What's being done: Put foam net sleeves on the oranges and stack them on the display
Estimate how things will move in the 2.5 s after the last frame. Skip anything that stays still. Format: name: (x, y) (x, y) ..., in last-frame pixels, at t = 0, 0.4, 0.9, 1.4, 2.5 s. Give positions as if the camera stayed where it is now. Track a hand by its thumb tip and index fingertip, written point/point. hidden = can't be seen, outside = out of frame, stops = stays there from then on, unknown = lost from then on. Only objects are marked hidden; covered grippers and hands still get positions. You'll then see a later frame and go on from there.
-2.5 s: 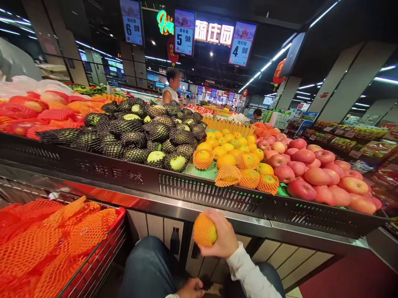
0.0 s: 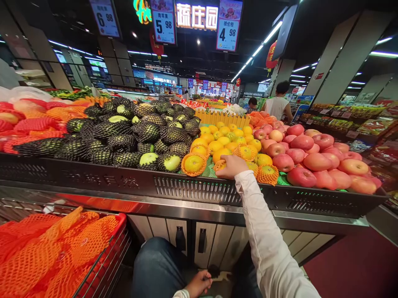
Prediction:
right hand: (217, 172)/(221, 163) (194, 175)/(207, 154) (183, 173)/(197, 152) (190, 167)/(203, 157) unknown

